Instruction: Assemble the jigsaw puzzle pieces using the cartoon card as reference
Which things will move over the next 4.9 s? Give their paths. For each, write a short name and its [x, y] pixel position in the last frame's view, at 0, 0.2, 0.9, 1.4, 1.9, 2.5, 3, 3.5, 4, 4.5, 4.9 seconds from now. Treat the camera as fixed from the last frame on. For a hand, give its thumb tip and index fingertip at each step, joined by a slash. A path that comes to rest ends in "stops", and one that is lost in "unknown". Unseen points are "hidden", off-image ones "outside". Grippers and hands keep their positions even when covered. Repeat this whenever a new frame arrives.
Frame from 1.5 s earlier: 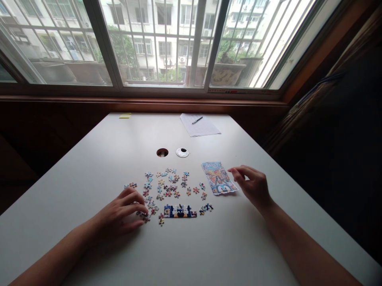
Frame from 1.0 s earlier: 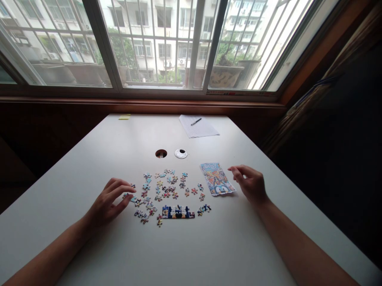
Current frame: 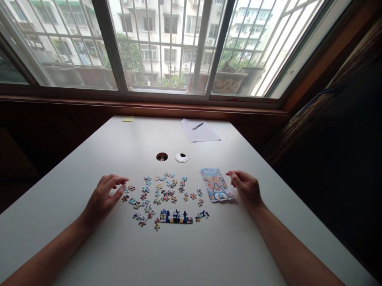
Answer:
left hand: [126, 187]/[128, 182] [124, 185]/[126, 180] [121, 180]/[122, 177] [116, 178]/[118, 175] [117, 174]/[118, 164] [118, 168]/[119, 159] stops
right hand: [231, 173]/[227, 175] [231, 173]/[227, 175] [230, 173]/[226, 176] [223, 176]/[218, 174] [211, 173]/[202, 171] [209, 171]/[204, 171] [216, 173]/[212, 174] [220, 173]/[216, 175] [221, 174]/[218, 176] stops

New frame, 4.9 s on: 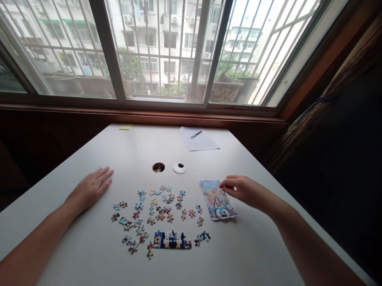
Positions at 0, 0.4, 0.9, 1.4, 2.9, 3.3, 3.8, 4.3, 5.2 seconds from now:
assembled strip of puzzle pieces: [172, 241] [172, 241] [172, 241] [172, 241] [172, 241] [171, 242] [171, 248] [169, 251] [172, 250]
right hand: [222, 189]/[219, 191] [222, 189]/[219, 192] [222, 190]/[219, 193] [221, 191]/[217, 194] [193, 224]/[184, 219] outside/[163, 249] outside/[164, 255] [177, 267]/[164, 248] [166, 212]/[166, 210]

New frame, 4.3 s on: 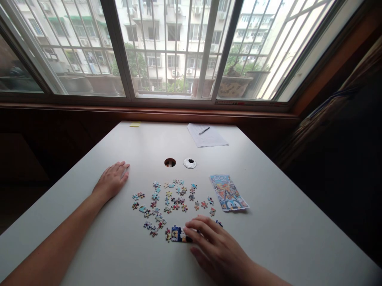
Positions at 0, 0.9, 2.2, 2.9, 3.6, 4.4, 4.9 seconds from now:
left hand: [127, 173]/[129, 165] [126, 174]/[129, 166] [163, 184]/[166, 179] [166, 181]/[166, 182] [145, 176]/[149, 175] [140, 173]/[144, 170] [146, 183]/[157, 183]
right hand: [196, 247]/[183, 231] [181, 202]/[180, 200] [192, 191]/[190, 193] [201, 182]/[197, 184] [206, 179]/[203, 181] [242, 170]/[239, 168] [246, 171]/[243, 168]

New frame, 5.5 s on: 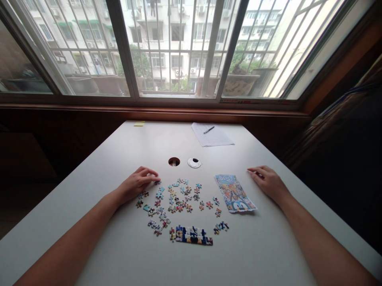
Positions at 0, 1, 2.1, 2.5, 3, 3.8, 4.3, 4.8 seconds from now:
left hand: [151, 180]/[161, 181] [154, 183]/[156, 182] [151, 184]/[150, 184] [156, 186]/[156, 183] [176, 198]/[174, 196] [179, 207]/[177, 204] [176, 210]/[175, 208] [176, 211]/[177, 210]

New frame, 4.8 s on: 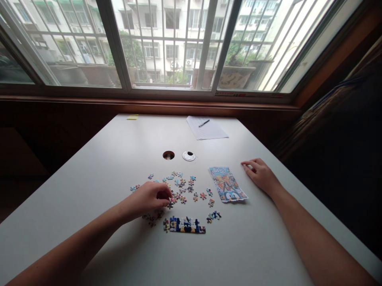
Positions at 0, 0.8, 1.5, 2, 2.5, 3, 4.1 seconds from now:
left hand: [170, 203]/[171, 202] [167, 198]/[168, 196] [150, 181]/[149, 179] stops

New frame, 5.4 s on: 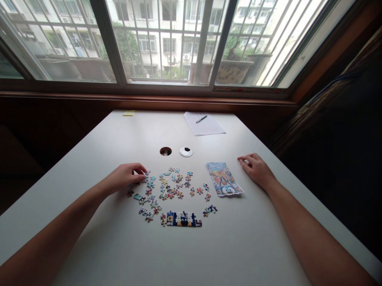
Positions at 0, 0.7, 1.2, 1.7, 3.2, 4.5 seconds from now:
left hand: [147, 177]/[146, 175] [147, 177]/[147, 175] [147, 174]/[147, 173] [157, 205]/[162, 210] [156, 226]/[181, 227] [164, 233]/[178, 222]
right hand: [241, 161]/[238, 159] [241, 161]/[238, 159] [241, 161]/[238, 159] [246, 160]/[242, 157] [179, 225]/[174, 215] [181, 223]/[176, 217]

